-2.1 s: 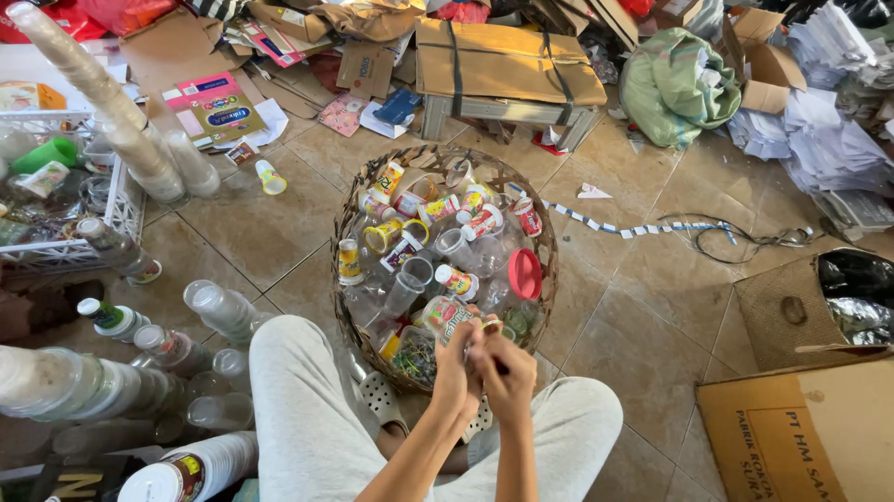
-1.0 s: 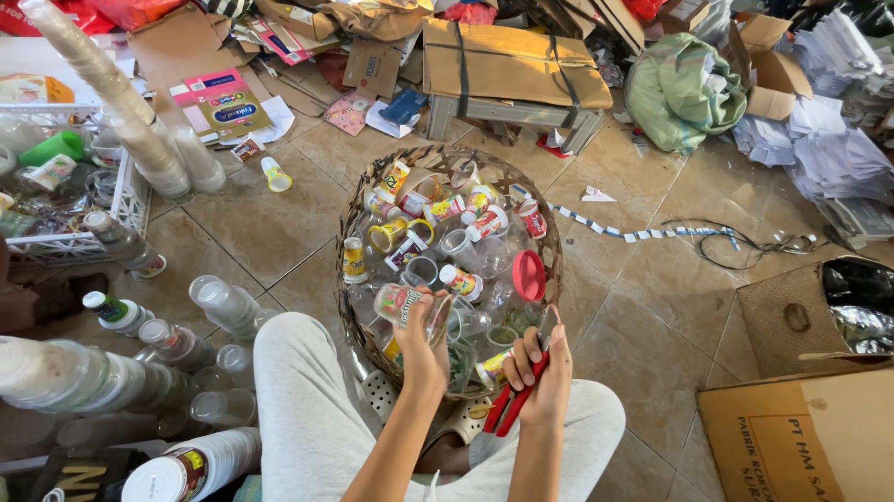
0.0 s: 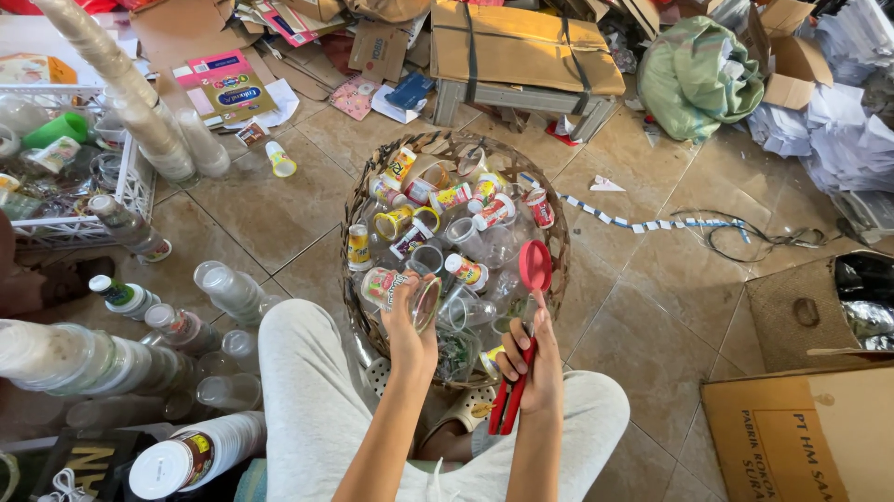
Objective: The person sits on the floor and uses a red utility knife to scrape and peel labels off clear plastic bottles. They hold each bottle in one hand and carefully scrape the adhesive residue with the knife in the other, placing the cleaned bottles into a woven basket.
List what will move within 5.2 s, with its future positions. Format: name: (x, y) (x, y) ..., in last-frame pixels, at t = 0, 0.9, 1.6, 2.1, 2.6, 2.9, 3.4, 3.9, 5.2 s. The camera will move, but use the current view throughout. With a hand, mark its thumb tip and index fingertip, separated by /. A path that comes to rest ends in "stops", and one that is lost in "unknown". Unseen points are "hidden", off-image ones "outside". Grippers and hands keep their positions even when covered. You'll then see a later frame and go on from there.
clear plastic cup with printed label: (400, 294) (417, 292) (452, 286) (426, 331) (442, 340) (446, 338) (439, 337) (445, 339) (448, 317)
left hand: (407, 283)/(408, 279) (420, 279)/(421, 272) (453, 295)/(447, 253) (451, 316)/(401, 289) (469, 327)/(423, 300) (467, 326)/(428, 296) (461, 324)/(418, 296) (473, 326)/(429, 301) (467, 316)/(462, 302)
right hand: (545, 315)/(537, 287) (534, 316)/(534, 322) (496, 362)/(509, 326) (468, 387)/(484, 381) (489, 376)/(501, 381) (488, 377)/(499, 377) (488, 376)/(498, 381) (497, 365)/(505, 375) (464, 365)/(475, 361)

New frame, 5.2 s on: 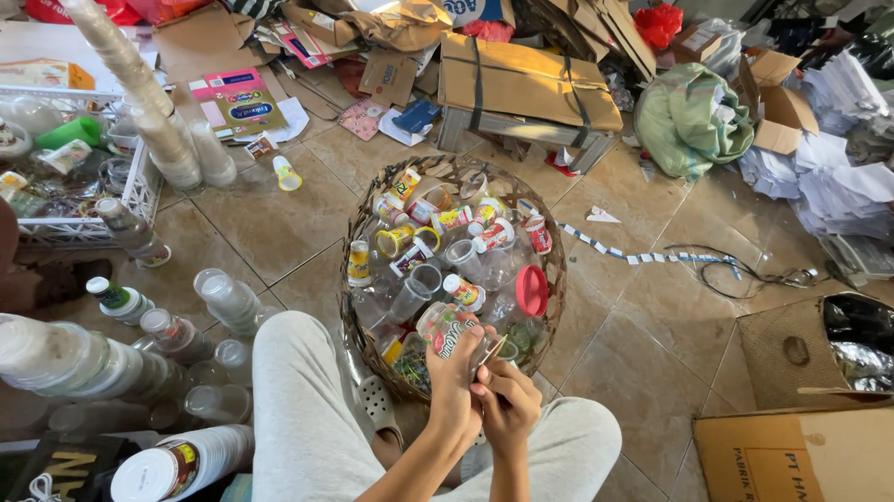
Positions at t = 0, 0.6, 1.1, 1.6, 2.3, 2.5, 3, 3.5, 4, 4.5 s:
left hand: (475, 332)/(470, 317) (472, 330)/(468, 320) (476, 324)/(476, 321) (472, 315)/(482, 311) (479, 322)/(467, 310) (475, 326)/(460, 310) (489, 333)/(484, 321) (490, 328)/(482, 310) (494, 339)/(487, 326) (479, 341)/(483, 309)
right hand: (469, 380)/(479, 377) (468, 375)/(474, 370) (472, 371)/(478, 375) (484, 363)/(489, 370) (464, 376)/(472, 371) (460, 378)/(470, 374) (482, 359)/(487, 358) (482, 359)/(486, 365) (502, 360)/(502, 352) (490, 370)/(486, 368)

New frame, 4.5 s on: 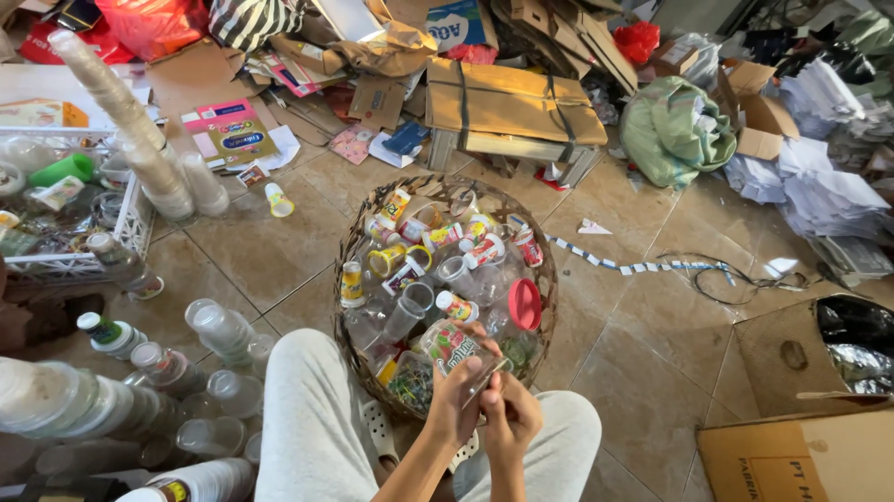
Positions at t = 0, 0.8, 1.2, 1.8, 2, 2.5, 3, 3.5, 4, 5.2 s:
clear plastic cup with printed label: (460, 353) (457, 345) (458, 348) (457, 348) (461, 354) (463, 358) (474, 384) (478, 388) (484, 390) (397, 352)
red utility knife: hidden hidden hidden (487, 396) (496, 398) (490, 412) (489, 420) (488, 428) (486, 436) (489, 419)
left hand: (476, 362)/(480, 330) (479, 346)/(463, 316) (481, 350)/(471, 332) (487, 353)/(469, 332) (490, 360)/(455, 321) (495, 372)/(454, 322) (508, 390)/(462, 353) (511, 394)/(463, 361) (521, 400)/(480, 364) (427, 346)/(375, 318)
right hand: (490, 391)/(486, 389) (479, 380)/(484, 376) (478, 390)/(482, 388) (493, 379)/(487, 378) (511, 370)/(502, 369) (519, 386)/(505, 392) (535, 391)/(529, 398) (538, 398)/(524, 387) (530, 379)/(512, 359) (523, 356)/(513, 329)

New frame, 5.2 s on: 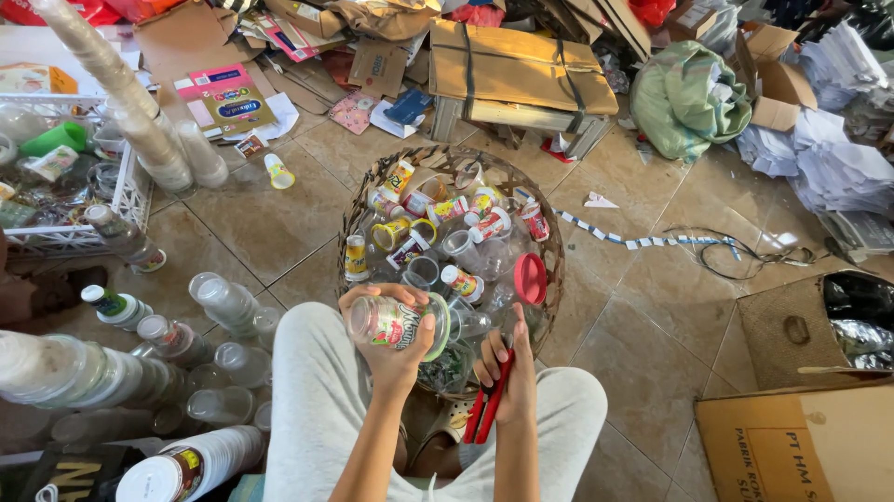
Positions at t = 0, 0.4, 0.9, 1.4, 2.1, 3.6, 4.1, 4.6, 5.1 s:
clear plastic cup with printed label: (400, 325) (386, 320) (375, 312) (400, 298) (373, 296) (389, 309) (414, 346) stops
red utility knife: (490, 390) (494, 386) (506, 394) (501, 410) (457, 383) (504, 384) (478, 377) (478, 371) (473, 368)
left hand: (430, 319)/(377, 291) (415, 313)/(362, 286) (405, 295)/(343, 281) (393, 279)/(395, 271) (367, 278)/(370, 275) (392, 284)/(398, 288) (433, 324)/(409, 334) (433, 334)/(406, 336) (430, 338)/(409, 336)
right hand: (525, 329)/(515, 302) (499, 325)/(487, 317) (481, 347)/(492, 328) (470, 376)/(467, 355) (430, 373)/(428, 370) (472, 362)/(467, 351) (464, 379)/(477, 375) (464, 374)/(469, 375) (462, 373)/(465, 371)

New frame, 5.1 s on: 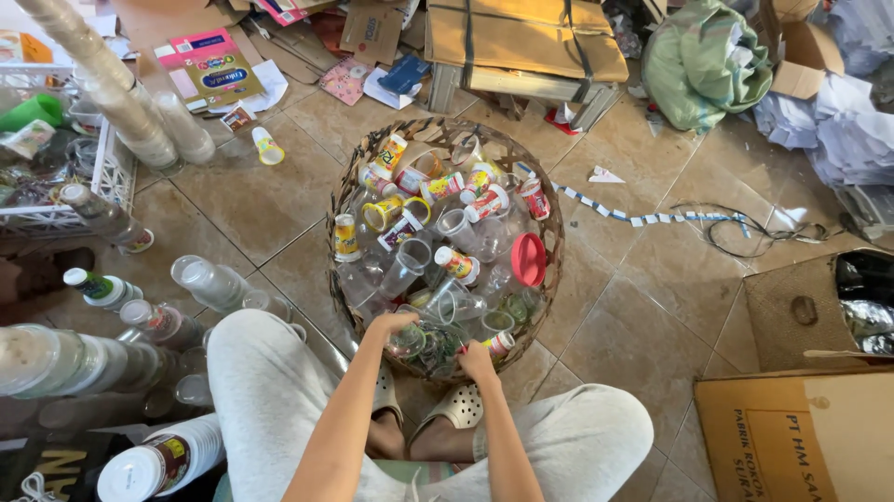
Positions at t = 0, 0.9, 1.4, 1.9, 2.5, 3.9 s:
clear plastic cup with printed label: (405, 336) (406, 329) (406, 331) (406, 332) (403, 331) (377, 354)
red utility knife: (467, 353) (482, 369) (479, 359) (487, 371) (488, 374) (486, 353)
left hand: (422, 322)/(401, 320) (426, 312)/(398, 309) (422, 316)/(395, 313) (420, 318)/(399, 315) (423, 316)/(402, 312) (413, 338)/(385, 329)
right hand: (456, 358)/(459, 355) (456, 344)/(462, 342) (457, 350)/(463, 344) (462, 355)/(463, 344) (462, 353)/(475, 343) (469, 357)/(483, 342)

